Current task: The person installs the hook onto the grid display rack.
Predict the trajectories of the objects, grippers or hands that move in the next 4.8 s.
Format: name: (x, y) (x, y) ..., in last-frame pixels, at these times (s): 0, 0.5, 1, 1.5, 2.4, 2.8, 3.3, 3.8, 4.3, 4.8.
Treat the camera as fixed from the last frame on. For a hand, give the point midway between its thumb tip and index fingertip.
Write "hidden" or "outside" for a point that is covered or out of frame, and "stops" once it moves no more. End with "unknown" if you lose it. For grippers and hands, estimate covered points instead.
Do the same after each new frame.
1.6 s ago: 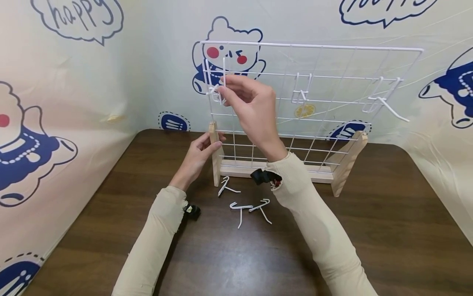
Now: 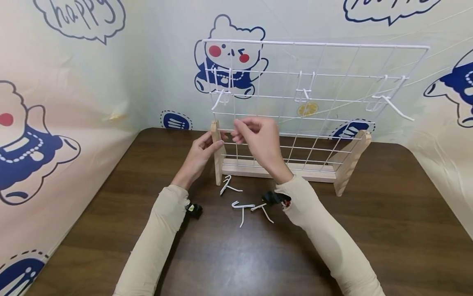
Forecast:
white wire hook: (262, 208) (262, 208) (262, 208) (262, 208) (270, 204) (274, 202) (277, 206) (281, 226) (277, 234) (279, 206)
right hand: (226, 124) (245, 155) (256, 170) (254, 190) (264, 204) (265, 201) (272, 199) (265, 212) (259, 231) (266, 204)

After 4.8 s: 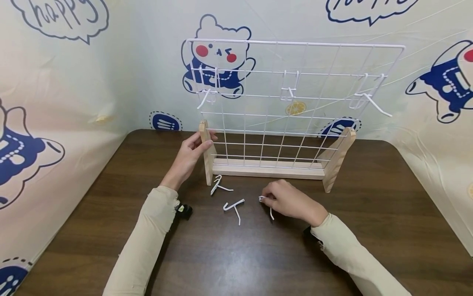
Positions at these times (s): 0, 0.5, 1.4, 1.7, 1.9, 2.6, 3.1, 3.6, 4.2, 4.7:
white wire hook: (268, 204) (266, 176) (271, 174) (278, 169) (285, 158) (314, 137) (328, 129) (327, 126) (321, 130) (318, 128)
right hand: (256, 202) (257, 177) (263, 172) (273, 170) (281, 162) (304, 140) (319, 130) (319, 127) (312, 133) (293, 152)

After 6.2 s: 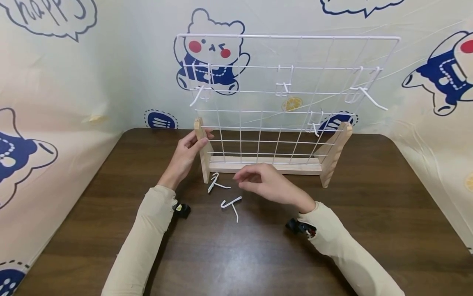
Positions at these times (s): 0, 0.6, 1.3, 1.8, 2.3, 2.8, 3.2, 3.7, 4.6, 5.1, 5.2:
white wire hook: (232, 204) (231, 204) (235, 210) (238, 210) (238, 209) (239, 201) (240, 197) (237, 185) (242, 175) (246, 164) (246, 164)
right hand: (230, 183) (221, 204) (230, 211) (236, 209) (235, 210) (237, 204) (237, 199) (232, 186) (238, 176) (240, 169) (239, 168)

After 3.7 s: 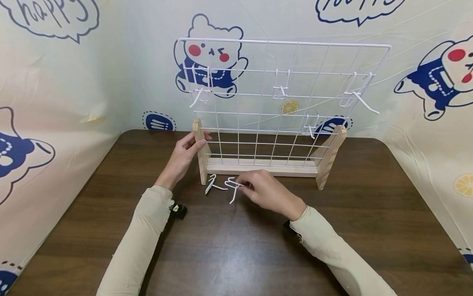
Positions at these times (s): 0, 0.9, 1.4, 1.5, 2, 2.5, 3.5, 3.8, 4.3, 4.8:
white wire hook: (235, 186) (240, 176) (244, 166) (244, 165) (243, 159) (247, 142) (249, 125) stops
right hand: (230, 187) (236, 177) (238, 170) (237, 169) (237, 162) (239, 143) (242, 125) (243, 121) (241, 127) (237, 138)

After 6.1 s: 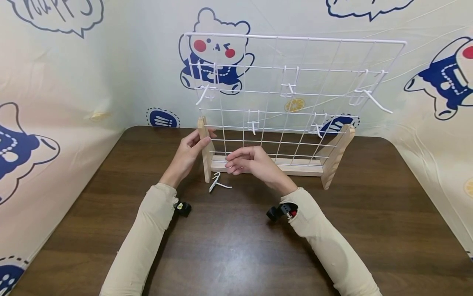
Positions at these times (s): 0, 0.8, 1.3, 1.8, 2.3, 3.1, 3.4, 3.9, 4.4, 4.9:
white wire hook: (216, 183) (215, 183) (213, 188) (220, 197) (226, 199) (230, 193) (228, 192) (230, 197) stops
right hand: (222, 161) (211, 179) (207, 189) (214, 195) (217, 194) (224, 186) (223, 191) (224, 195) (222, 198) (224, 200)

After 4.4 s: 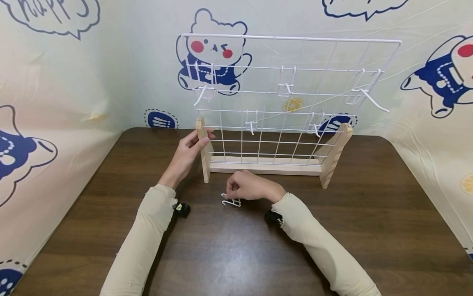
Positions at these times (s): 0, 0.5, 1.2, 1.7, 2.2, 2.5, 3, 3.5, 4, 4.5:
white wire hook: (232, 201) (230, 199) (229, 188) (246, 178) (264, 162) (269, 154) stops
right hand: (221, 199) (223, 201) (223, 188) (239, 178) (256, 161) (263, 153) (265, 149) (264, 153) (264, 157) (265, 160)

